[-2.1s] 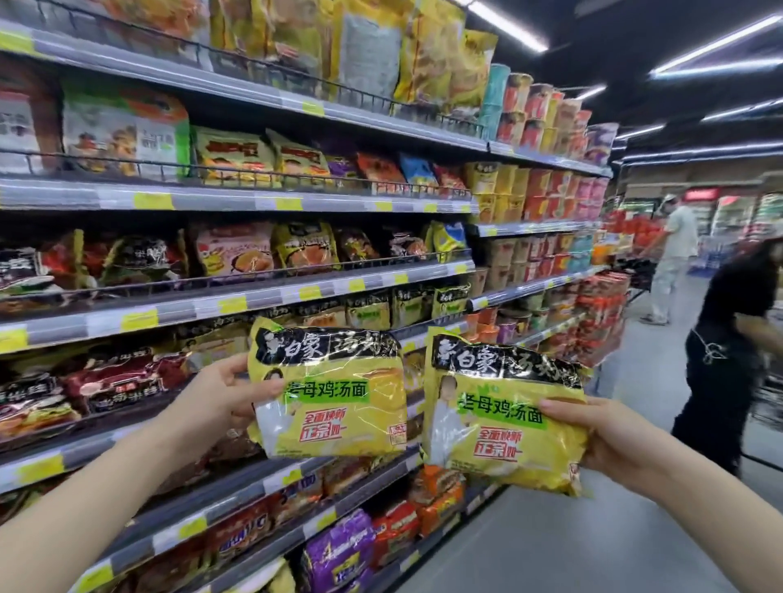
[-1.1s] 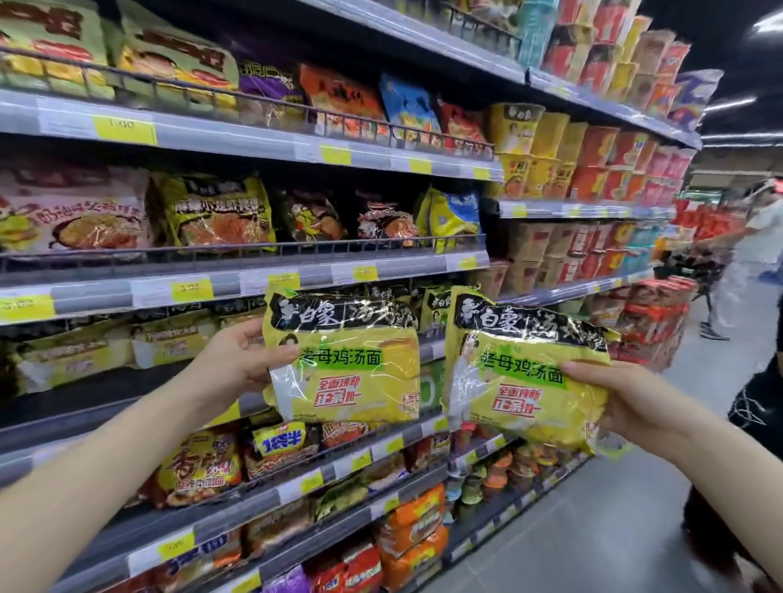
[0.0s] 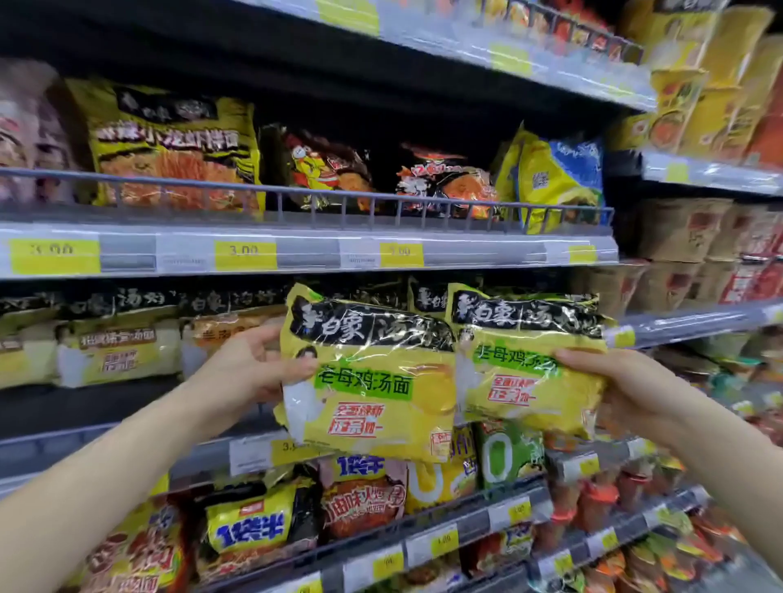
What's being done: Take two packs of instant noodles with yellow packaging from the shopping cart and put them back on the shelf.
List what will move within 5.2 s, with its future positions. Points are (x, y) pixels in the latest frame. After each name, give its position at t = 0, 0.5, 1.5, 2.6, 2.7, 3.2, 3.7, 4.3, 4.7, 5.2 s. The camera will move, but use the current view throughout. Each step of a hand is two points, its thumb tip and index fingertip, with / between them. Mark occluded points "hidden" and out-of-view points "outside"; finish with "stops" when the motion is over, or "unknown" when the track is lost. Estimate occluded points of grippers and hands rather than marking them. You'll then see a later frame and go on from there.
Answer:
yellow noodle pack with green label: (529, 361) (476, 319) (449, 330) (454, 320) stops
yellow noodle pack with green label: (368, 377) (345, 354) (347, 344) (357, 332) (365, 328) (347, 332) (347, 334) (348, 334) (347, 332) (343, 320)
left hand: (325, 379)/(324, 344) (301, 360)/(301, 339) (309, 352)/(305, 325) (288, 312)/(307, 323) (293, 342)/(306, 338) (299, 436)/(286, 391) (301, 440)/(291, 388) (300, 441)/(290, 390) (303, 444)/(301, 374) (276, 406)/(283, 367)
right hand: (554, 364)/(539, 363) (482, 307)/(497, 316) (464, 325)/(485, 335) (394, 322)/(392, 324) (395, 318)/(397, 318) (366, 317)/(393, 307) (365, 318)/(397, 321) (410, 326)/(397, 312) (391, 324)/(386, 302) (374, 366)/(372, 344)

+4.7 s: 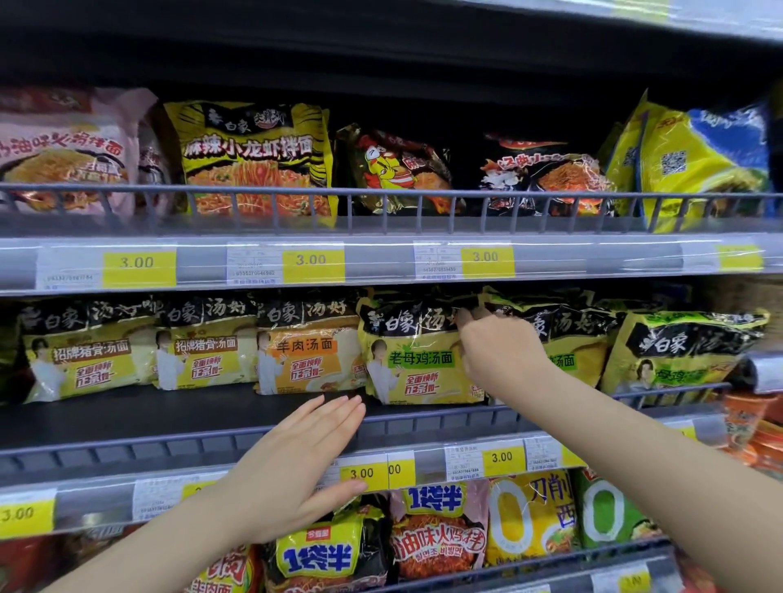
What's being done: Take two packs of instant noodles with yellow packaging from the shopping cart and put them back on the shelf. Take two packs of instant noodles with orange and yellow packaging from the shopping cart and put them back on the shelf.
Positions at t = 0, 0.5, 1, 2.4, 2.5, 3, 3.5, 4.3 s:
left hand: (370, 480)/(371, 396) (342, 432)/(352, 386) (182, 414)/(194, 388) unknown
right hand: (472, 342)/(465, 316) (452, 393)/(450, 365) (386, 404)/(384, 374) unknown

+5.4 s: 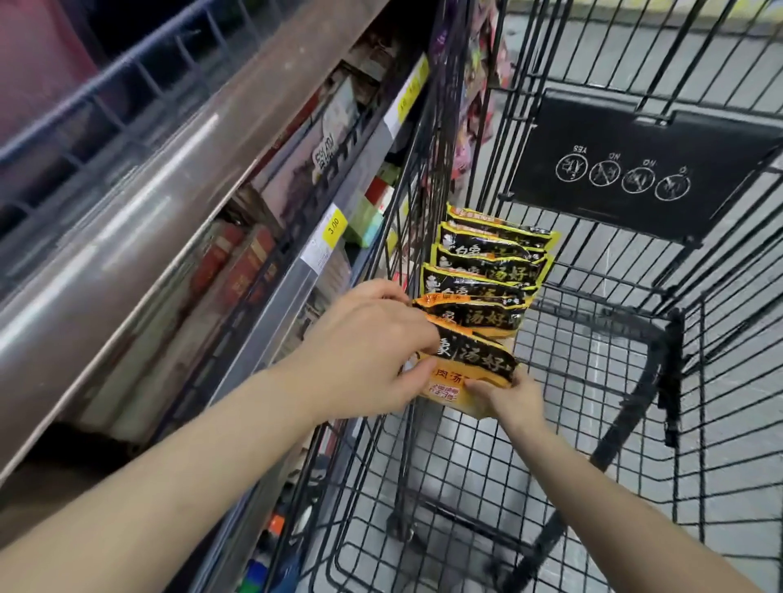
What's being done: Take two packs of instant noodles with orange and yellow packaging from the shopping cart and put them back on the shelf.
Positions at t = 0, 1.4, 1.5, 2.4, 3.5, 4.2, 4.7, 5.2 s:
orange and yellow noodle pack: (462, 370) (644, 305) (642, 308) (747, 287) hidden hidden hidden hidden
orange and yellow noodle pack: (472, 322) (464, 333) (469, 339) (522, 298) hidden hidden hidden hidden
left hand: (436, 355)/(424, 361) (451, 350)/(413, 332) (454, 353)/(424, 336) (498, 305)/(467, 284) unknown
right hand: (463, 381)/(481, 371) (656, 325)/(659, 327) (654, 327)/(656, 329) (765, 300)/(773, 311) unknown

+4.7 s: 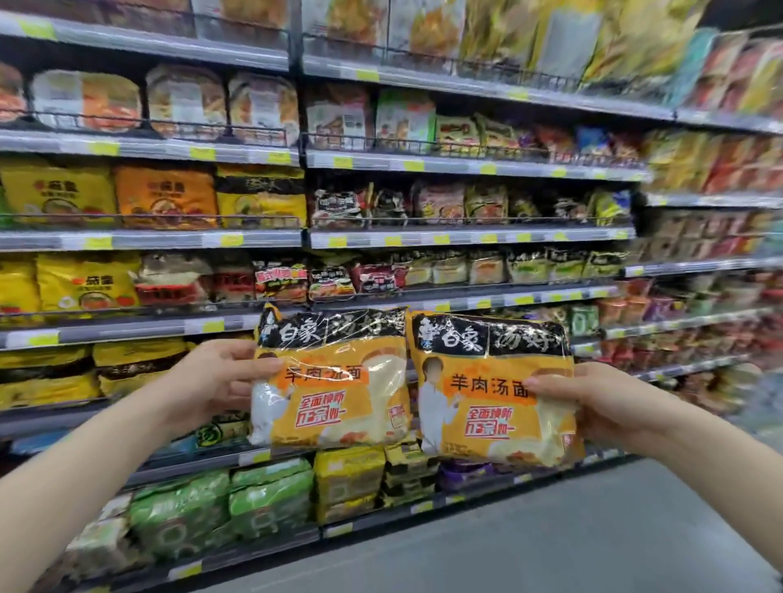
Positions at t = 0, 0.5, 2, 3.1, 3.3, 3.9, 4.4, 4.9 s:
orange and yellow noodle pack: (493, 388) (638, 356) (575, 276) (534, 279) (527, 278) (501, 263) (490, 268) (490, 268)
orange and yellow noodle pack: (332, 377) (488, 336) (512, 274) (478, 274) (479, 272) (469, 266) stops
left hand: (281, 368)/(286, 362) (454, 326)/(441, 324) (497, 268)/(486, 272) (468, 270)/(458, 273) (470, 271)/(461, 271) (453, 264)/(452, 264) stops
right hand: (525, 395)/(512, 401) (667, 366)/(644, 375) (583, 276)/(579, 286) (542, 281)/(537, 285) (535, 281)/(530, 284) (502, 261)/(506, 261) (494, 268)/(497, 270) (499, 267)/(506, 268)

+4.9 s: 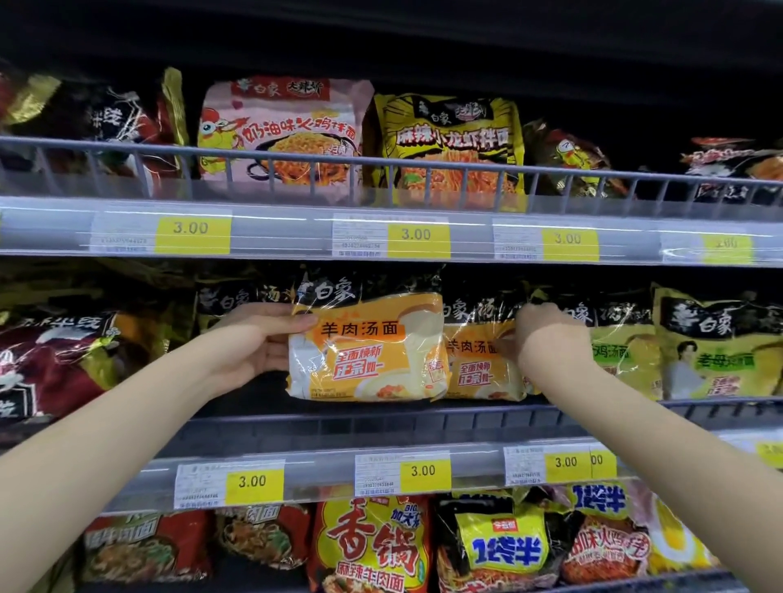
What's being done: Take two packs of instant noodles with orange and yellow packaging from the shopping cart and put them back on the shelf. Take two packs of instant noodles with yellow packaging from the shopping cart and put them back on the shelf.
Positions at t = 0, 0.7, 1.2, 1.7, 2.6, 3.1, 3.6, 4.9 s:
orange and yellow noodle pack: (475, 345) (415, 333) (415, 333) (415, 333) (415, 333) hidden hidden hidden
orange and yellow noodle pack: (367, 334) (417, 334) (469, 325) (485, 348) (491, 357) (498, 343) (498, 343) hidden
left hand: (317, 323)/(326, 322) (373, 317)/(376, 323) (394, 369)/(410, 359) (395, 449)/(414, 387) (402, 449)/(410, 388) (361, 445)/(366, 413) outside unknown
right hand: (507, 341)/(529, 347) (456, 319)/(463, 329) (510, 313)/(502, 312) (524, 346)/(518, 349) (543, 348)/(565, 360) (453, 411)/(442, 382) (113, 417)/(133, 391) unknown

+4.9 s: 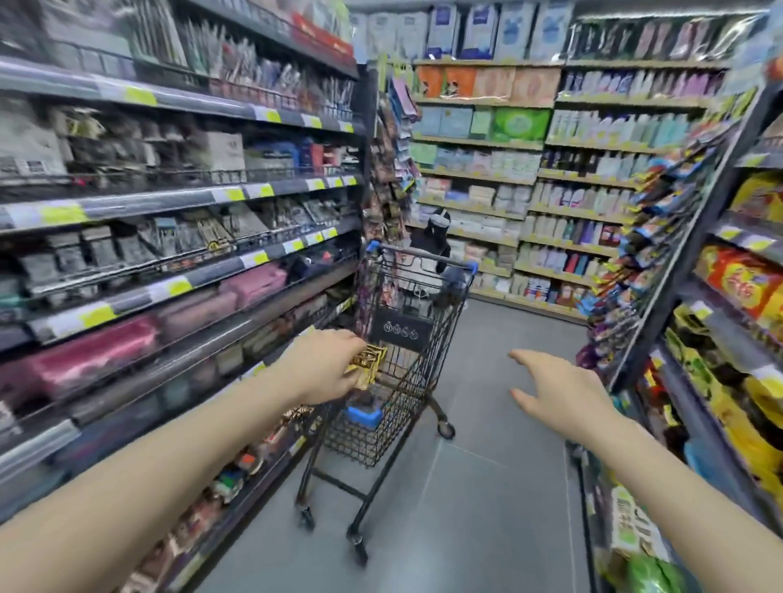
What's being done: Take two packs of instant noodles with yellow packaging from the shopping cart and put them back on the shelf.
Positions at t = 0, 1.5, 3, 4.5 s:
yellow noodle pack with brown label: (361, 374) (361, 374) (358, 373) (392, 332)
left hand: (364, 367)/(366, 344) (337, 272)/(343, 269) (343, 330)/(344, 333) (353, 356)/(347, 353)
right hand: (506, 377)/(505, 338) (384, 279)/(386, 270) (362, 370)/(374, 366) (396, 329)/(399, 328)

